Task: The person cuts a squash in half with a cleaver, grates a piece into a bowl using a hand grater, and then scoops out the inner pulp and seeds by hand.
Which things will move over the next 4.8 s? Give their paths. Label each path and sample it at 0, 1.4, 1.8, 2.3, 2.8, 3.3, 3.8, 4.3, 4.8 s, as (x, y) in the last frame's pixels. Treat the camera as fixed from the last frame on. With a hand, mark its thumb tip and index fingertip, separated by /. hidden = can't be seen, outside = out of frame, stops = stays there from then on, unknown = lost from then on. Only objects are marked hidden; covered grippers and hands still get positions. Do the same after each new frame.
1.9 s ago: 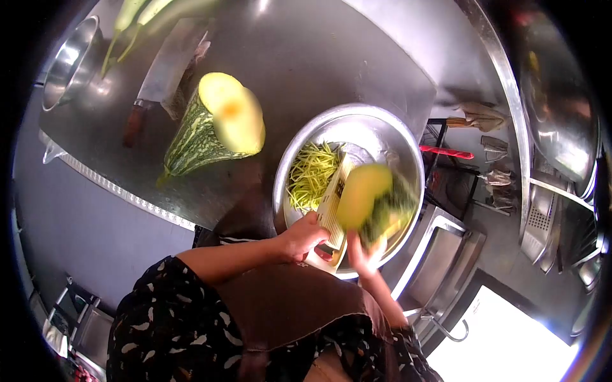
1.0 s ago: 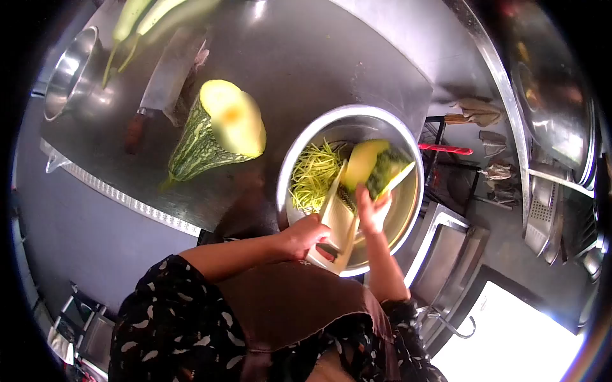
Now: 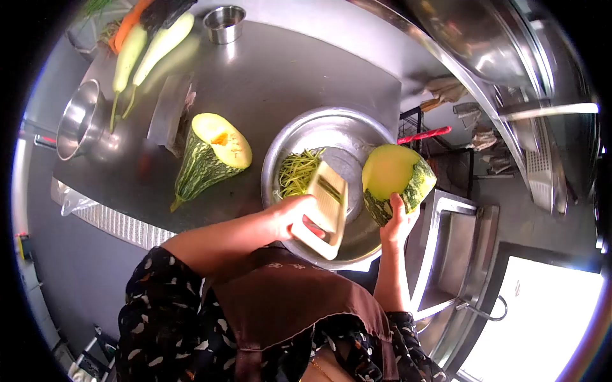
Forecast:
cream plastic hand grater: (323, 208) (321, 205) (320, 200) (317, 200) (314, 198) (316, 199) (315, 200) (312, 191) (311, 202)
rounded green squash half: (397, 181) (364, 177) (361, 173) (356, 177) (349, 186) (350, 164) (354, 159) (351, 183) (353, 179)
left hand: (318, 204)/(324, 212) (328, 229)/(332, 204) (323, 229)/(323, 201) (321, 227)/(318, 199) (321, 230)/(315, 207) (320, 234)/(315, 207) (316, 236)/(314, 209) stops
right hand: (394, 194)/(405, 184) (368, 185)/(375, 169) (352, 182)/(373, 169) (343, 201)/(355, 181) (336, 212)/(351, 175) (334, 187)/(346, 168) (341, 177)/(347, 167) (343, 211)/(347, 184) (334, 205)/(347, 186)

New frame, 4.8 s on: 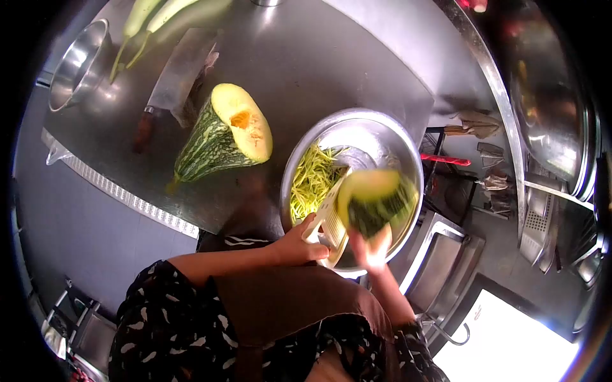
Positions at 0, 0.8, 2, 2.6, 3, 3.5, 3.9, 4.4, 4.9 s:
cream plastic hand grater: (331, 217) (333, 218) (334, 220) (333, 215) (332, 217) (332, 220) (345, 224) (351, 228) (352, 225)
rounded green squash half: (377, 201) (381, 198) (382, 198) (380, 221) (379, 223) (377, 225) (397, 195) (416, 230) (407, 243)
left hand: (328, 257)/(328, 221) (327, 253)/(324, 221) (329, 257)/(328, 224) (328, 254)/(326, 222) (327, 255)/(327, 224) (329, 258)/(330, 228) (331, 258)/(331, 225) (330, 263)/(339, 230) (332, 271)/(342, 236)
right hand: (352, 223)/(367, 205) (355, 216)/(364, 196) (359, 216)/(370, 198) (361, 251)/(368, 219) (362, 247)/(366, 220) (356, 246)/(365, 214) (393, 200)/(400, 190) (445, 253)/(440, 227) (406, 283)/(418, 247)

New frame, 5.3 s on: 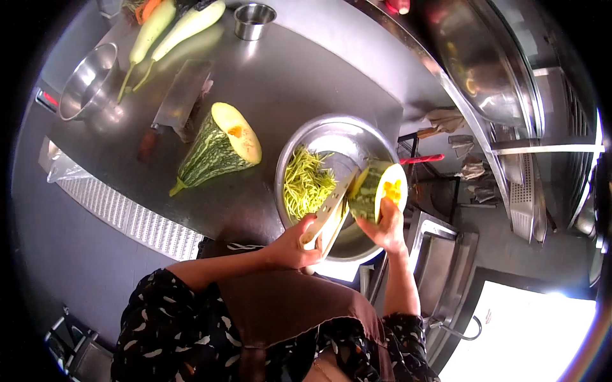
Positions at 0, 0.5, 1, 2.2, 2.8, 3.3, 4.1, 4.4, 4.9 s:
cream plastic hand grater: (330, 214) (334, 212) (334, 213) (335, 214) (332, 205) (343, 217) (334, 207) (342, 205) (342, 208)
rounded green squash half: (379, 192) (372, 227) (374, 201) (386, 175) (379, 200) (396, 179) (392, 203) (384, 178) (387, 189)
left hand: (319, 255)/(325, 222) (322, 253)/(329, 219) (323, 252)/(329, 219) (326, 246)/(330, 211) (325, 237)/(336, 208) (332, 261)/(339, 223) (333, 233)/(330, 208) (336, 250)/(333, 213) (336, 247)/(338, 213)
right hand: (365, 225)/(369, 212) (361, 266)/(370, 252) (361, 236)/(366, 219) (364, 198)/(374, 188) (354, 229)/(362, 207) (368, 199)/(382, 196) (400, 217)/(403, 208) (367, 186)/(380, 176) (366, 208)/(381, 191)

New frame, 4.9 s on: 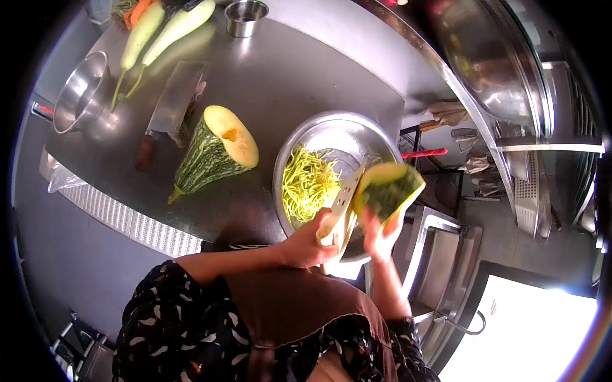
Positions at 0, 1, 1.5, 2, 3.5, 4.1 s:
cream plastic hand grater: (342, 213) (358, 215) (346, 217) (359, 226) (345, 215) (359, 221)
rounded green squash half: (388, 192) (405, 191) (386, 218) (401, 191) (398, 198) (416, 189)
left hand: (336, 253)/(338, 217) (350, 262)/(352, 225) (348, 257)/(346, 221) (350, 270)/(355, 234) (336, 241)/(343, 212) (340, 265)/(351, 223)
right hand: (367, 212)/(382, 193) (383, 198)/(399, 186) (380, 217)/(396, 200) (387, 188)/(399, 187) (380, 208)/(392, 190) (392, 187)/(404, 182)

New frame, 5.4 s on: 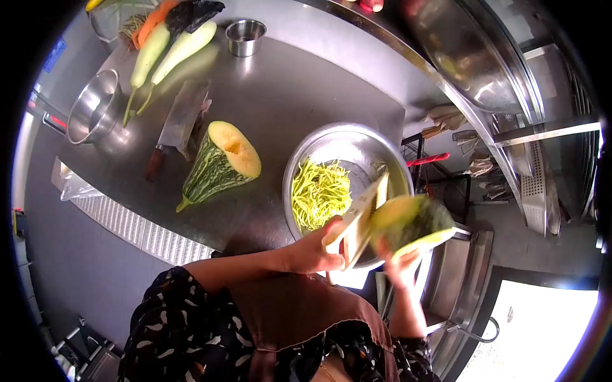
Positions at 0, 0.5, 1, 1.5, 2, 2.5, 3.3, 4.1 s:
cream plastic hand grater: (358, 220) (353, 217) (365, 237) (354, 231) (351, 222) (369, 241) (344, 219) (364, 232)
rounded green squash half: (411, 225) (399, 227) (432, 190) (412, 215) (392, 247) (425, 211) (419, 234) (416, 237)
left hand: (337, 265)/(353, 229) (333, 265)/(351, 227) (340, 289)/(358, 251) (340, 278)/(353, 244) (342, 264)/(352, 231) (352, 287)/(365, 252) (326, 261)/(335, 224) (350, 278)/(361, 243)
right hand: (422, 226)/(400, 216) (400, 218)/(382, 209) (402, 189)/(412, 182) (385, 227)/(398, 217) (355, 258)/(395, 226) (394, 215)/(416, 204) (452, 236)/(442, 218) (393, 255)/(425, 236)

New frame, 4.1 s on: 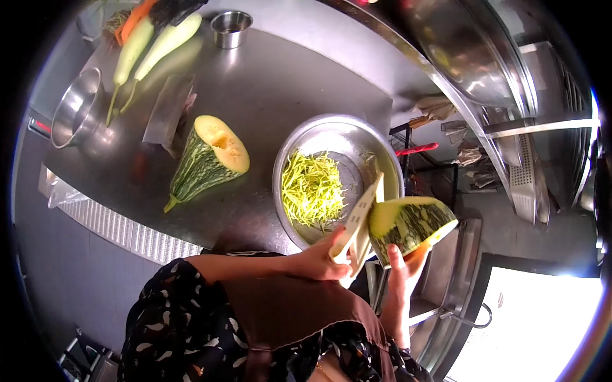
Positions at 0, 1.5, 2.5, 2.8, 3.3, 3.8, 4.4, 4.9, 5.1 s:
cream plastic hand grater: (359, 224) (358, 212) (360, 226) (357, 221) (361, 226) (352, 201) (365, 230) (353, 211) (363, 232)
rounded green squash half: (411, 228) (410, 209) (421, 191) (415, 198) (428, 193) (396, 231) (426, 191) (401, 218) (414, 200)
left hand: (347, 271)/(356, 236) (341, 269)/(351, 229) (339, 284)/(352, 244) (334, 283)/(353, 239) (344, 281)/(357, 234) (344, 250)/(350, 215) (340, 292)/(360, 249) (344, 271)/(352, 236) (342, 292)/(357, 252)
right hand: (390, 247)/(420, 226) (379, 225)/(390, 209) (392, 199)/(406, 191) (387, 208)/(396, 199) (399, 201)/(420, 190) (373, 243)/(404, 213) (403, 197)/(415, 193) (374, 231)/(409, 207) (396, 197)/(415, 196)

